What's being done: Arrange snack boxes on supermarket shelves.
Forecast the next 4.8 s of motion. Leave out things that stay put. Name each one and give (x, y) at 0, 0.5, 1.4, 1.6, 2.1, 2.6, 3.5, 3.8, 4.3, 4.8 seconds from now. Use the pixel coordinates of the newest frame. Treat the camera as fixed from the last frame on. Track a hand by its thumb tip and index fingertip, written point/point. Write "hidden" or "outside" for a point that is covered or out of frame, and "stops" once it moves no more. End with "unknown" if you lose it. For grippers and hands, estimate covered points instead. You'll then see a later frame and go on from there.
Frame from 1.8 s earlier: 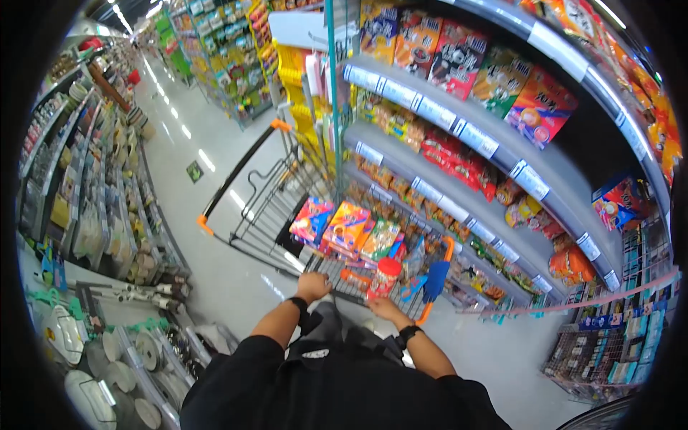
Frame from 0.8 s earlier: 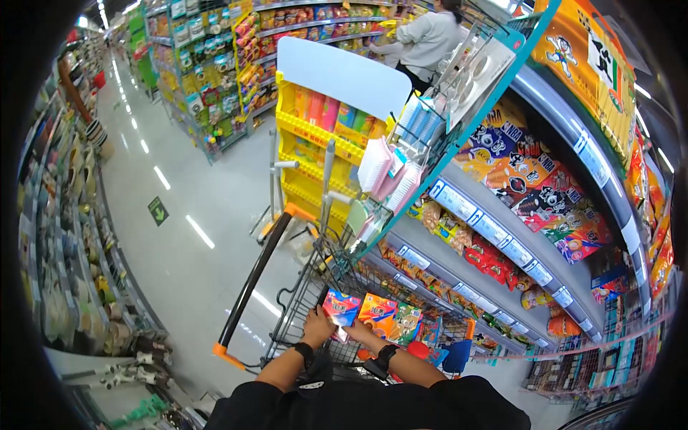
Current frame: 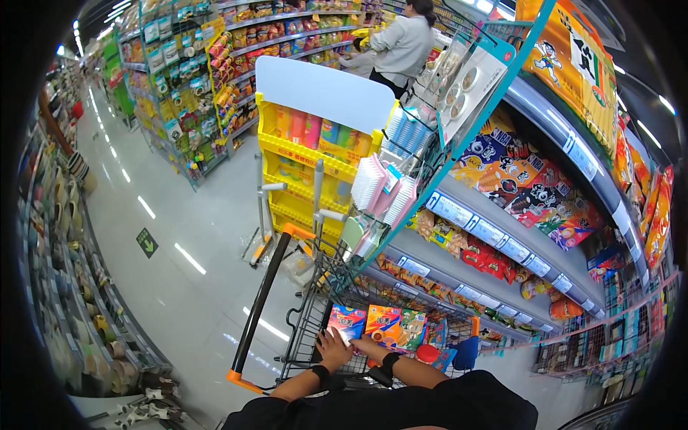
blue and red puff snack box: (346, 324) (345, 326) (362, 323) (399, 325) (544, 395) (555, 398) (571, 334) (583, 319) (591, 337) (616, 294)
left hand: (352, 348)/(331, 327) (345, 344)/(320, 333) (359, 344)/(343, 335) (393, 358)/(377, 343) (505, 420)/(509, 396) (541, 418)/(543, 381) (556, 365)/(562, 326) (561, 347)/(561, 319) (571, 342)/(587, 320) (606, 304)/(615, 288)
right hand: (350, 340)/(352, 340) (349, 344)/(355, 339) (371, 337)/(372, 335) (410, 338)/(408, 330) outside/(562, 398) (539, 418)/(572, 386) (581, 347)/(575, 330) (578, 347)/(589, 325) (575, 346)/(590, 327) (606, 304)/(616, 291)

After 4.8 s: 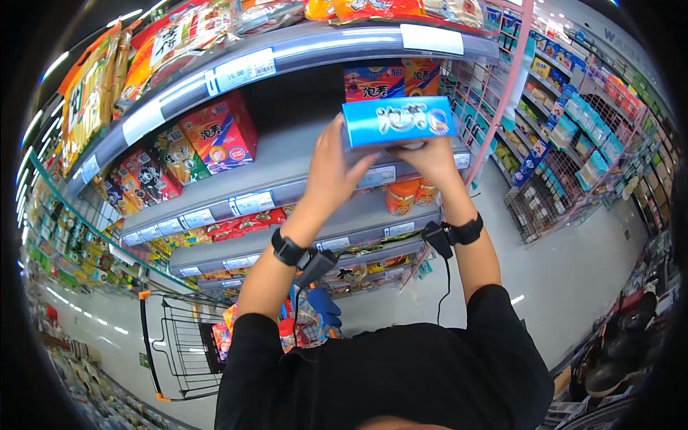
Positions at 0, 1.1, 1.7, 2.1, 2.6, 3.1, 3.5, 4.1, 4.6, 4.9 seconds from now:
blue and red puff snack box: (398, 123) (367, 100) (369, 100) (372, 100) (375, 99) stops
left hand: (370, 159)/(356, 124) (367, 125)/(342, 92) (373, 120)/(344, 89) (372, 125)/(339, 87) (371, 124)/(344, 84) (371, 122)/(349, 89) (375, 124)/(348, 89) (374, 132)/(347, 91) (374, 139)/(344, 102) (364, 136)/(352, 104)
right hand: (395, 152)/(396, 118) (385, 124)/(396, 91) (410, 74)/(409, 56) (411, 66)/(411, 48) (417, 63)/(419, 45) (415, 61)/(419, 42) (404, 57)/(411, 43) (399, 72)/(395, 61) (399, 75)/(394, 54) (389, 103)/(393, 74)

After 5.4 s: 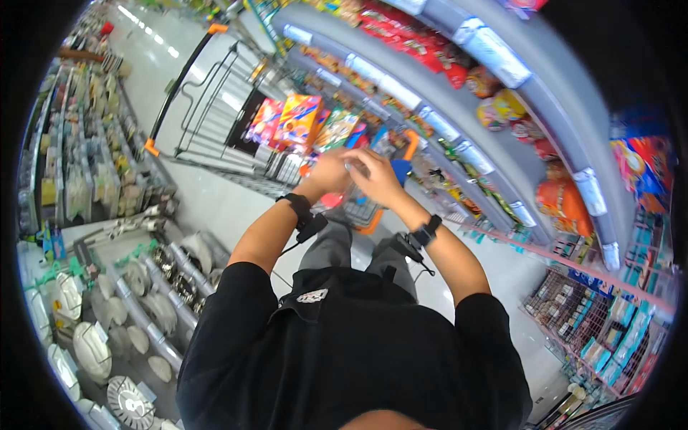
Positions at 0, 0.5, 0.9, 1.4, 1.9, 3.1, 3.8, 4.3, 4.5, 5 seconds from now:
orange puff snack box: (298, 120) (288, 109) (289, 109) (277, 121) (306, 273) (168, 176) (466, 46) (585, 231) (617, 285) (609, 396)
left hand: (354, 173)/(357, 159) (283, 129)/(277, 124) (287, 125)/(284, 117) (254, 133)/(263, 125) (254, 263)/(251, 217) (180, 185)/(230, 46) (350, 119)/(346, 24) (466, 165)/(522, 100) (519, 192)/(596, 136) (545, 294)/(621, 269)
right hand: (352, 170)/(349, 157) (310, 130)/(318, 132) (303, 124)/(315, 123) (312, 140)/(317, 130) (368, 299)/(393, 262) (436, 212)/(423, 145) (416, 144)/(547, 103) (571, 187)/(633, 192) (602, 230)/(640, 232) (600, 332)/(616, 333)

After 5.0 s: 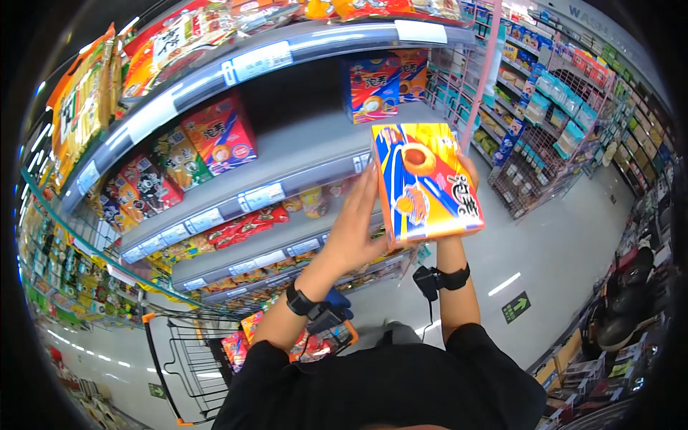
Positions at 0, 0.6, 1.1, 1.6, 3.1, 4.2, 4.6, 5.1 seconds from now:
orange puff snack box: (426, 183) (438, 100) (429, 85) (423, 85) (417, 78) (415, 89) stops
left hand: (394, 230)/(377, 168) (425, 118)/(409, 102) (432, 117)/(399, 87) (438, 122)/(414, 95) (430, 115)/(409, 97) (421, 304)/(413, 262) (370, 323)/(365, 277) (303, 348)/(299, 343)
right hand: (445, 177)/(459, 154) (440, 116)/(448, 104) (434, 104)/(454, 91) (424, 111)/(454, 93) (416, 104)/(437, 76) (382, 167)/(383, 142) (303, 290)/(284, 276) (317, 341)/(310, 323)

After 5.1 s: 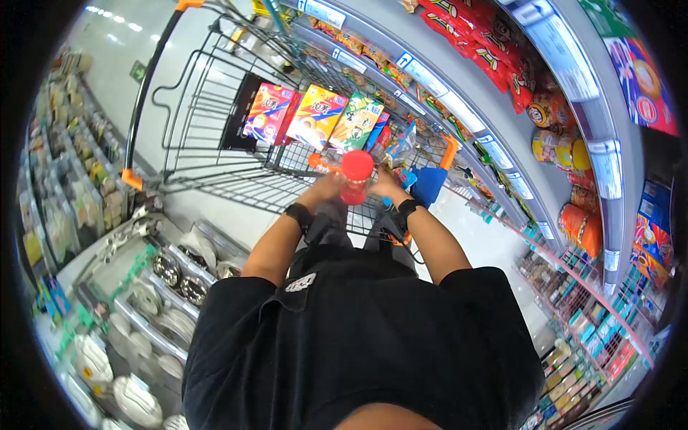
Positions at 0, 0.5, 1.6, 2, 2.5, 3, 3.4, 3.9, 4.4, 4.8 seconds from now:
orange puff snack box: (317, 116) (317, 116) (317, 116) (317, 116) (317, 116) (318, 114) (326, 117) (320, 146) (316, 316) (319, 405)
red-lidded snack jar: (356, 172) (356, 175) (368, 209) (344, 178) (317, 173) (293, 177) stops
left hand: (346, 186)/(345, 172) (349, 201)/(353, 172) (361, 233)/(365, 221) (346, 193)/(350, 187) (317, 183)/(321, 181) (302, 139)/(287, 127) (311, 134)/(299, 129) (307, 170)/(299, 144) (275, 360)/(254, 381) (282, 405)/(258, 425)
right hand: (363, 191)/(375, 164) (350, 192)/(363, 165) (356, 227)/(385, 197) (339, 198)/(357, 162) (314, 194)/(324, 159) (319, 154)/(318, 153) (311, 153)/(316, 143) (304, 185)/(310, 176) (318, 335)/(349, 319) (345, 424)/(378, 419)

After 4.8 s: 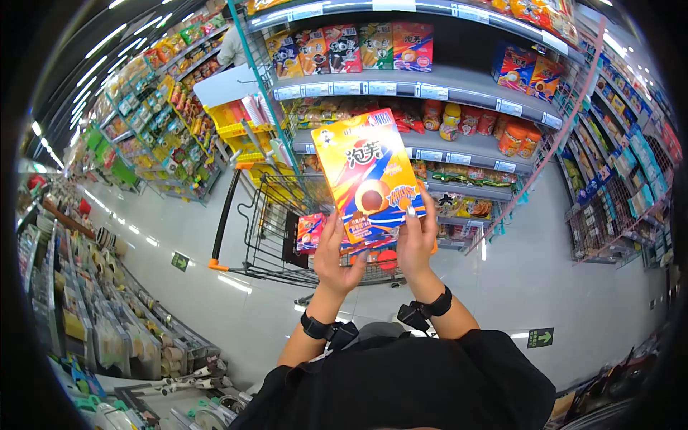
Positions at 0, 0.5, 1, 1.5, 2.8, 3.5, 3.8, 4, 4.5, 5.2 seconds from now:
orange puff snack box: (368, 177) (379, 152) (395, 161) (390, 160) (418, 158) (438, 153) (443, 142) (463, 145) (549, 145) (552, 86)
left hand: (363, 248)/(339, 219) (366, 216)/(340, 180) (360, 187)/(368, 173) (360, 174)/(381, 167) (357, 161)/(408, 161) (396, 154)/(415, 146) (412, 153)/(422, 143) (452, 160)/(438, 136) (520, 136)/(535, 110) (537, 96)/(530, 71)
right hand: (407, 211)/(415, 185) (410, 204)/(431, 165) (423, 211)/(452, 168) (523, 360)/(562, 300) (431, 197)/(438, 132) (455, 183)/(462, 134) (466, 166)/(481, 120) (483, 167)/(491, 140) (543, 154)/(552, 143) (550, 99)/(570, 92)

